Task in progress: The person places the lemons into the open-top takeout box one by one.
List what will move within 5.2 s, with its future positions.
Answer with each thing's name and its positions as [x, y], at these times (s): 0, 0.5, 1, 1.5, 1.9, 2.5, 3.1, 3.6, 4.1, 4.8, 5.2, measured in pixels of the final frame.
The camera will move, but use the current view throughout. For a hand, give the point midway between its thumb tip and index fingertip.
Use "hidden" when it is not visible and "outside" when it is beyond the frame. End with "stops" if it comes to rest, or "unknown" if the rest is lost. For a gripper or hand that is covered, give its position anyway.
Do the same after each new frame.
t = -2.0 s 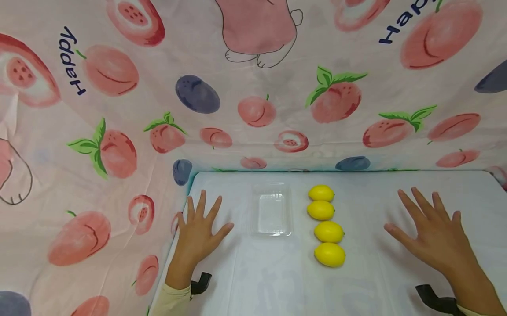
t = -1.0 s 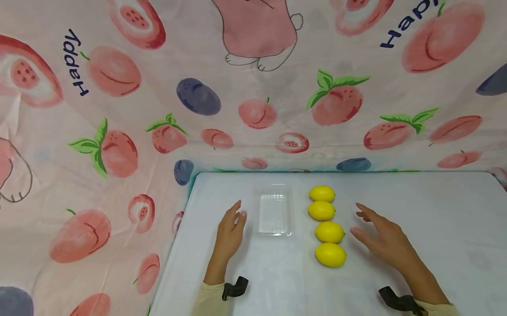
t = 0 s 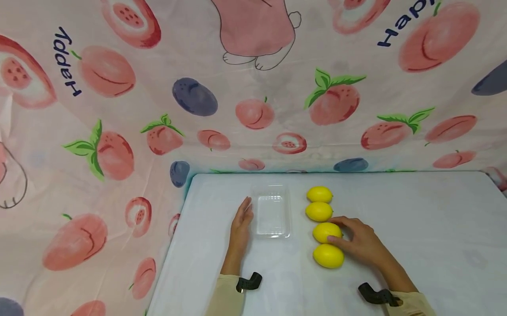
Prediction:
yellow lemon: [326, 233] [328, 232] [332, 232] [335, 229] [337, 224] [315, 210] [286, 200] [276, 193] [268, 190] [263, 192] [264, 193]
right hand: [329, 229] [330, 229] [332, 228] [336, 225] [340, 220] [317, 206] [287, 198] [277, 190] [269, 187] [263, 189] [263, 190]

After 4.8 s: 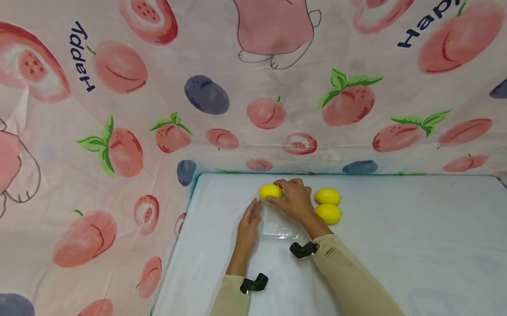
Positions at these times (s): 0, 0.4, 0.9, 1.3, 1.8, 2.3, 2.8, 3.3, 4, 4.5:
right hand: [272, 190] [271, 191] [271, 194] [272, 195] [276, 193] [290, 189] [317, 195] [332, 225] [331, 246] [333, 251]

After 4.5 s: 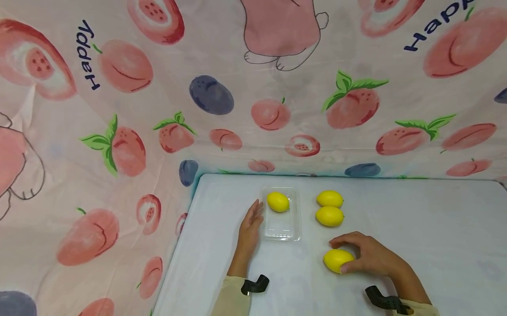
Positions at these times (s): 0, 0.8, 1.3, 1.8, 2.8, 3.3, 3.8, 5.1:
yellow lemon: [338, 261] [341, 254] [341, 253] [337, 246] [299, 211] [288, 211] [279, 211] [274, 213]
right hand: [335, 254] [338, 251] [338, 247] [334, 241] [296, 208] [286, 209] [278, 209] [273, 210]

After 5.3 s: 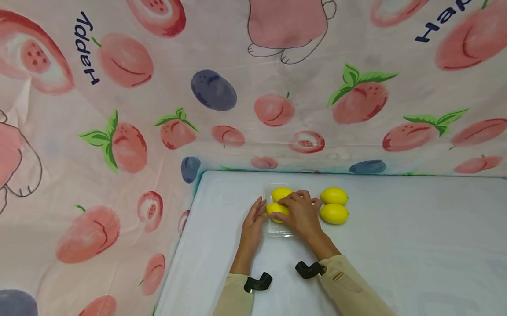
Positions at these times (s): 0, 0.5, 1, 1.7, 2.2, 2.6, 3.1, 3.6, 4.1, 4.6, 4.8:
yellow lemon: [334, 213] [334, 213] [334, 213] [332, 214] [332, 216] [331, 218] [333, 220] [335, 221] [351, 216] [345, 216] [336, 215]
right hand: [276, 208] [280, 208] [326, 197] [337, 208] [335, 213] [333, 216] [334, 217] [336, 217] [350, 213] [345, 211] [336, 211]

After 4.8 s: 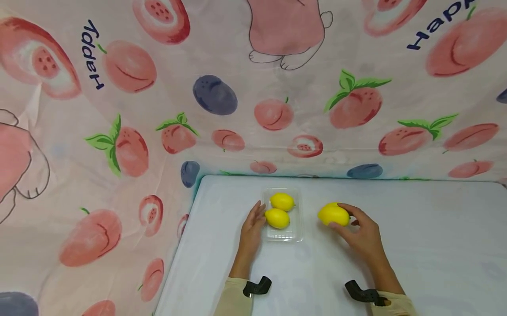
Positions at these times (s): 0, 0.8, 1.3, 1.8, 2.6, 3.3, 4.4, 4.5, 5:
yellow lemon: [335, 216] [314, 216] [302, 210] [297, 206] [291, 210] [289, 214] stops
right hand: [335, 213] [314, 214] [300, 206] [295, 203] [288, 207] [289, 209] [303, 205] [309, 203] [334, 198]

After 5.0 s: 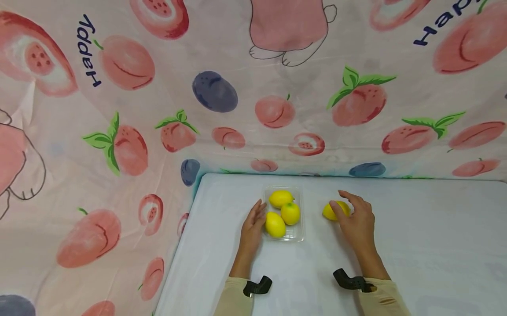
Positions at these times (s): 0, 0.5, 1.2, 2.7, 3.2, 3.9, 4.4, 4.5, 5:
yellow lemon: [335, 211] [335, 211] [335, 211] [331, 212] [325, 213] [309, 216] [296, 221] [294, 223] [292, 226]
right hand: [336, 197] [345, 198] [341, 204] [331, 208] [324, 208] [308, 213] [296, 220] [294, 222] [291, 225]

